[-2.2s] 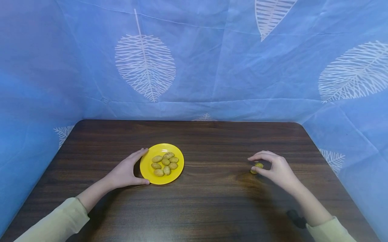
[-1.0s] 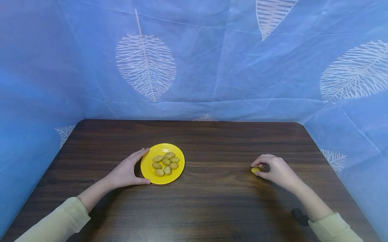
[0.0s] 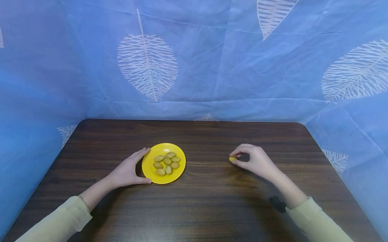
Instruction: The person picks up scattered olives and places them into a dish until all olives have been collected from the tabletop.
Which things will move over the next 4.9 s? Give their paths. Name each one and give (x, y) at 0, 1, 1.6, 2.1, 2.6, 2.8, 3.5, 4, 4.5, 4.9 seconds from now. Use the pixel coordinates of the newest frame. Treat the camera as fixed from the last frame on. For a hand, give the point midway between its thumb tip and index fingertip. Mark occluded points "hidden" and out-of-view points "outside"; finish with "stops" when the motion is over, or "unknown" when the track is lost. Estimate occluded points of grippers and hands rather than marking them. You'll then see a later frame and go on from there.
yellow-green olive: (233, 159) (195, 151) (172, 148) (165, 150) (164, 153) stops
right hand: (236, 160) (198, 151) (176, 147) (168, 149) (166, 152) (167, 151) (189, 148) (210, 149) (234, 152) (250, 155)

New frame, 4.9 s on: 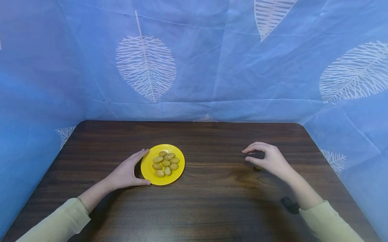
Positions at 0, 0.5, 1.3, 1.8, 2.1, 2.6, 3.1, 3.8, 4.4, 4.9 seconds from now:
yellow-green olive: (258, 168) (258, 168) (259, 166) (258, 165) (253, 163) (237, 158) (219, 154) (196, 150) (177, 148) (169, 148)
right hand: (249, 156) (263, 161) (263, 166) (261, 166) (257, 163) (242, 158) (224, 154) (201, 149) (181, 148) (172, 148)

